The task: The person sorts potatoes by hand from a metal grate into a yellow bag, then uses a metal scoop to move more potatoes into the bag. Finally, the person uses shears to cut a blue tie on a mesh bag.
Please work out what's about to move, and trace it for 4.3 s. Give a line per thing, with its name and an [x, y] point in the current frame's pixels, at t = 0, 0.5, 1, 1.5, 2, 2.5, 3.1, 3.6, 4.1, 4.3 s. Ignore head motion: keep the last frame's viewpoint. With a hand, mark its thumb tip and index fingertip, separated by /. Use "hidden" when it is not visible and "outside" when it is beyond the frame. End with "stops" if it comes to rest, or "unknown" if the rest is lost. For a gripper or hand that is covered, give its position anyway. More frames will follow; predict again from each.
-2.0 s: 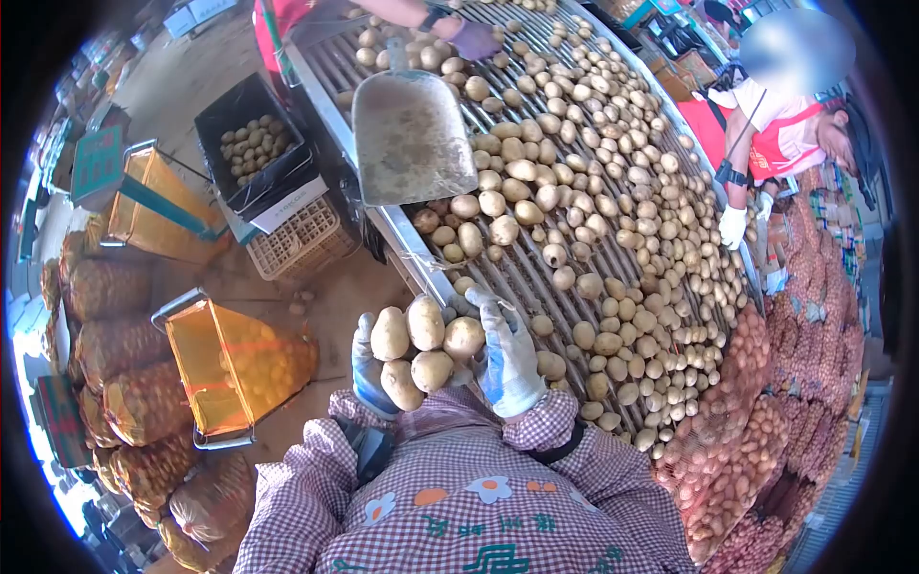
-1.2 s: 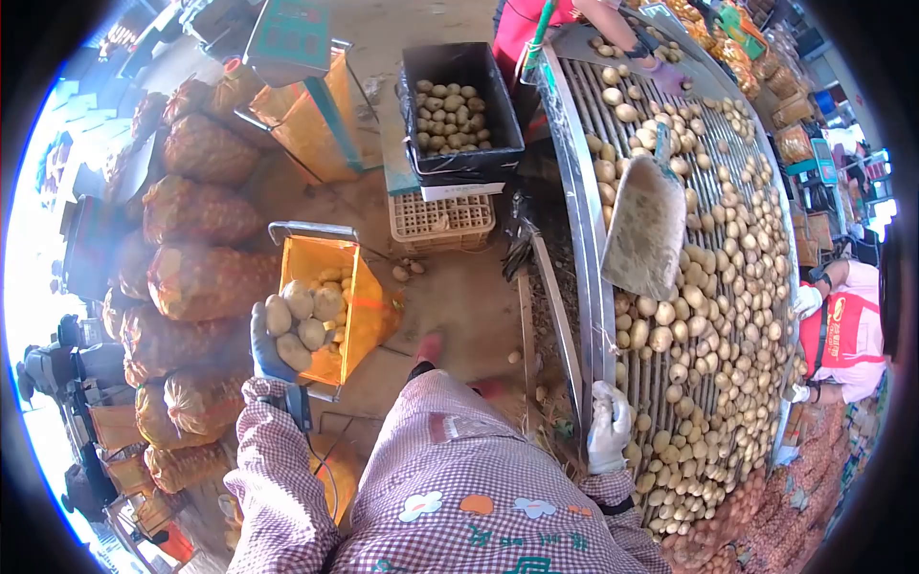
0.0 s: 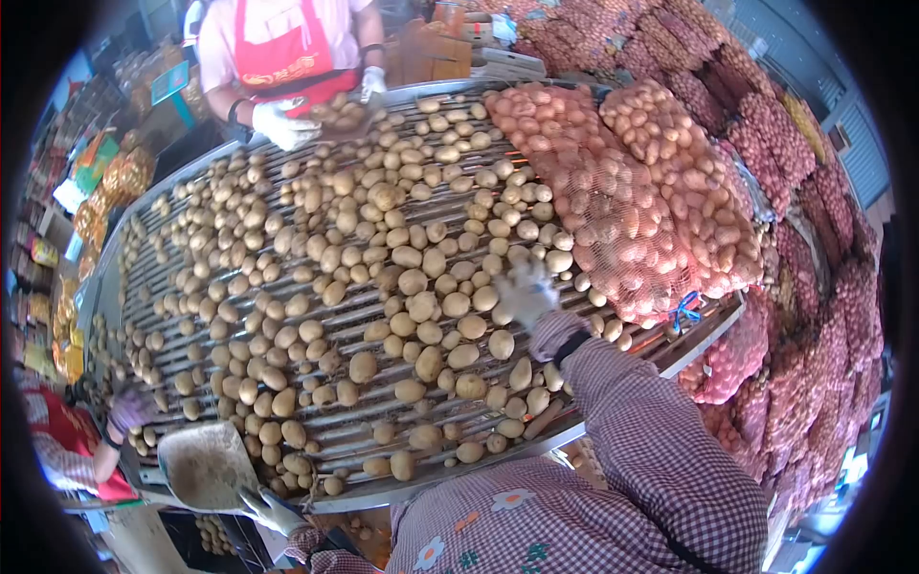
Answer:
metal scoop: [205, 466] [205, 466] [205, 466] [205, 466] [205, 466] [233, 426] [565, 420] [633, 343] [577, 349] [545, 345]
left hand: [258, 489]/[239, 487] [253, 488]/[231, 488] [256, 489]/[234, 487] [257, 487]/[234, 485] [240, 502]/[230, 493] [244, 504]/[228, 479] [492, 392]/[507, 362] [465, 389]/[466, 352] [359, 394]/[383, 370] [351, 403]/[372, 379]
right hand: [498, 278]/[520, 255] [327, 420]/[312, 393] [594, 341]/[606, 321] [482, 369]/[479, 334] [546, 370]/[553, 347] [555, 355]/[557, 327] [616, 398]/[614, 377] [674, 374]/[679, 354] [623, 376]/[614, 362] [590, 371]/[582, 348]

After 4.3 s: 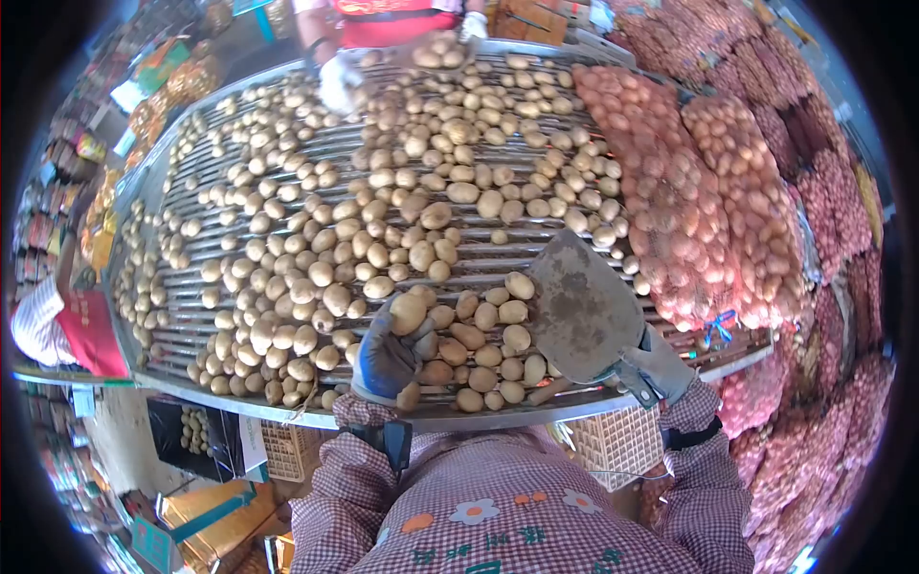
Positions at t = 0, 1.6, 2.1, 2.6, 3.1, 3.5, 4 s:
metal scoop: [584, 309] [523, 222] [376, 166] [230, 177] [291, 152] [565, 238] [627, 346]
scoopful of potatoes: hidden [456, 188] [351, 151] [203, 180] [173, 225] hidden hidden
left hand: [377, 312]/[405, 295] [262, 339]/[248, 320] [232, 372]/[212, 352] [233, 371]/[212, 353] [229, 368]/[206, 351] [228, 366]/[215, 351] [225, 361]/[211, 347]
right hand: [620, 349]/[618, 325] [554, 228]/[544, 227] [366, 146]/[369, 154] [227, 178]/[240, 175] [298, 161]/[308, 121] [630, 248]/[611, 214] [684, 354]/[667, 313]

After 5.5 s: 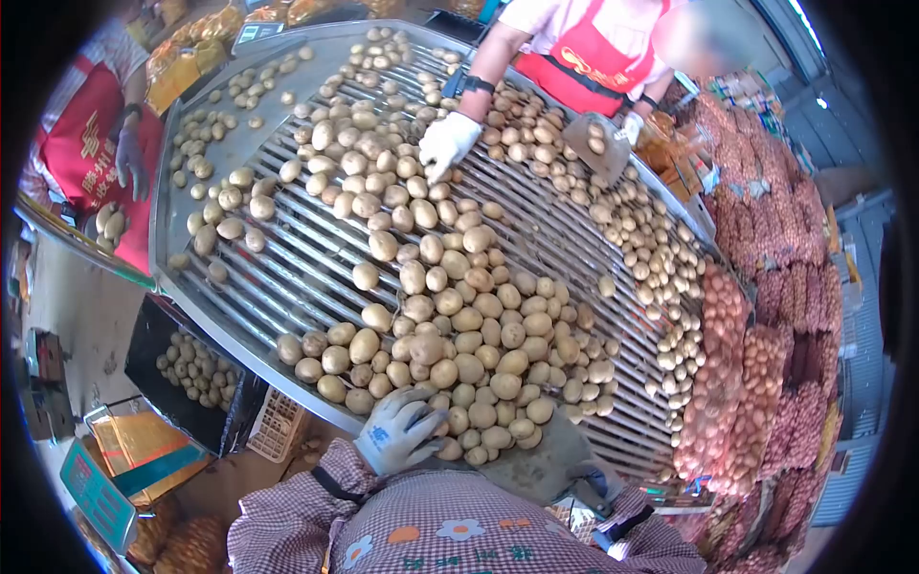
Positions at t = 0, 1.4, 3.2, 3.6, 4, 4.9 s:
metal scoop: [534, 459] [511, 274] [640, 360] [667, 453] [671, 450] [659, 433]
scoopful of potatoes: [495, 402] [287, 214] hidden hidden hidden hidden
left hand: [438, 445]/[448, 413] [340, 380]/[324, 345] [372, 385]/[348, 350] [472, 425]/[457, 396] [483, 422]/[468, 396] [463, 416]/[444, 389]
right hand: [574, 482]/[567, 474] [551, 325]/[561, 272] [637, 391]/[634, 374] [668, 480]/[667, 477] [674, 484]/[674, 480] [667, 459]/[665, 453]

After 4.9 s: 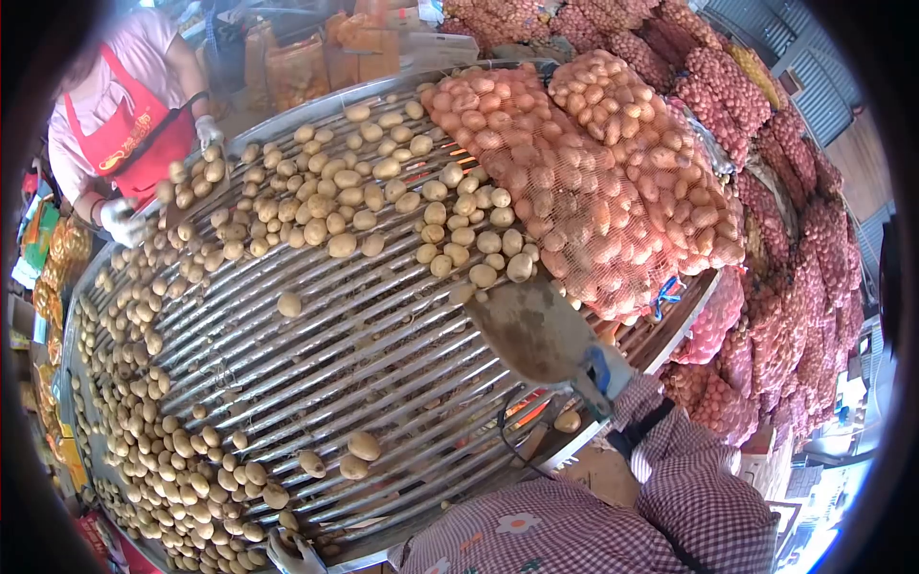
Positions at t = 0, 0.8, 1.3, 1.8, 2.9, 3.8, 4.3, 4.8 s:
metal scoop: [533, 331] [367, 229] [188, 292] [321, 231] [479, 334] [658, 297] [777, 282] [811, 363]
wooden-handled knife: [540, 429] [540, 429] [540, 429] [540, 429] [540, 429] [540, 429] [540, 429] [567, 444]
scoopful of potatoes: [471, 230] [315, 224] [156, 287] [127, 414] hidden hidden hidden hidden
pair of potatoes: hidden hidden hidden hidden [291, 529] [314, 461] [506, 469] [575, 429]
left hand: [299, 534]/[273, 527] [296, 536]/[271, 529] [299, 542]/[271, 532] [296, 541]/[270, 535] [273, 524]/[272, 509] [326, 470]/[303, 445] [509, 457]/[512, 452] [579, 411]/[580, 408]
right hand: [575, 348]/[566, 341] [388, 206]/[386, 210] [183, 287]/[191, 267] [343, 252]/[333, 199] [539, 356]/[518, 342] [694, 366]/[682, 330] [806, 333]/[792, 304] [816, 407]/[811, 394]

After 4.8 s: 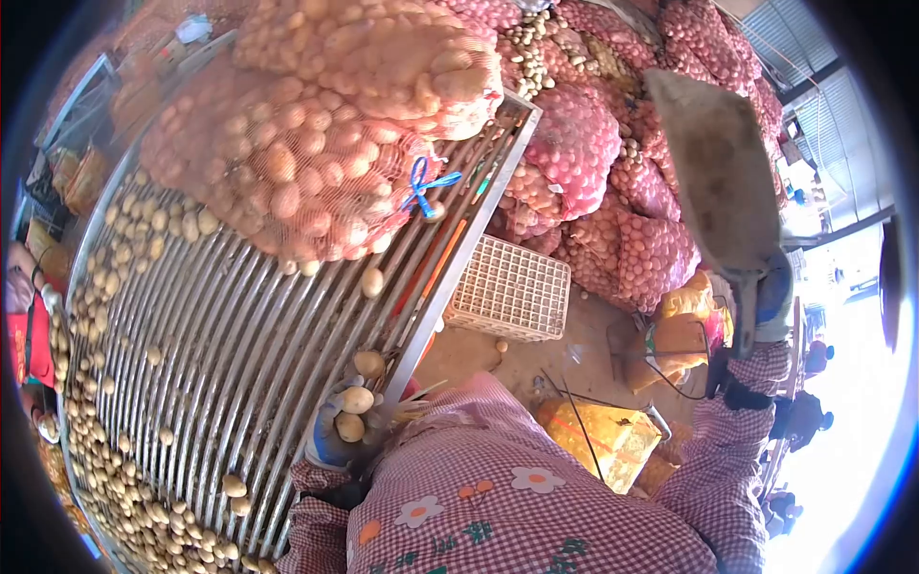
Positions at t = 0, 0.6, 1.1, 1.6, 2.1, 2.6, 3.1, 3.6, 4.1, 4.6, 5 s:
metal scoop: [718, 175] [499, 187] [477, 170] stops
wooden-handled knife: [385, 416] [353, 396] [332, 406] [326, 434] [326, 430] [321, 423] [316, 416] [211, 341] [164, 244] [141, 194] [164, 209]
pair of potatoes: [353, 413] [331, 423] [298, 424] [335, 411] [462, 390] hidden hidden hidden hidden hidden hidden
left hand: [336, 397]/[358, 381] [301, 413]/[335, 399] [267, 429]/[283, 396] [287, 435]/[294, 388] [334, 450]/[324, 425] [348, 441]/[329, 400] [303, 441]/[305, 421] [192, 338]/[212, 334] [153, 234]/[164, 233] [143, 196]/[135, 202] [162, 219]/[157, 218]
right hand: [757, 243]/[739, 223] [530, 203]/[529, 190] [495, 191]/[491, 182] [361, 362]/[332, 379] [475, 365]/[457, 374] [638, 453]/[628, 448] [493, 347]/[485, 335] [442, 231]/[440, 195] [430, 234]/[421, 215] [426, 230]/[423, 221] [422, 227]/[421, 219]

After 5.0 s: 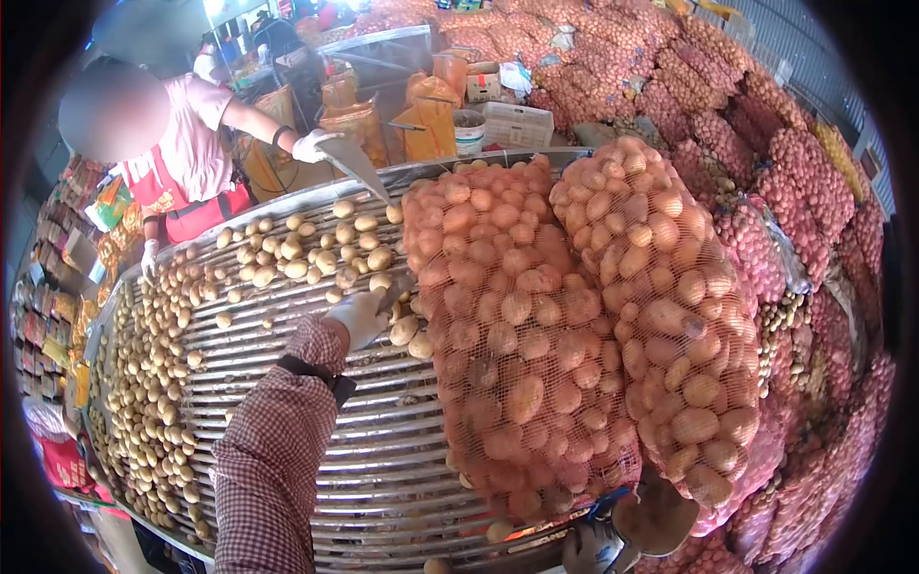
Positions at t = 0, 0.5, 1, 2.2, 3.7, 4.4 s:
wooden-handled knife: [393, 293] [411, 437] [392, 453] [442, 494] [455, 559] [461, 547]
left hand: [385, 315]/[381, 300] [402, 472]/[406, 446] [383, 484]/[384, 464] [429, 522]/[429, 493] outside/[439, 553] [444, 572]/[449, 545]

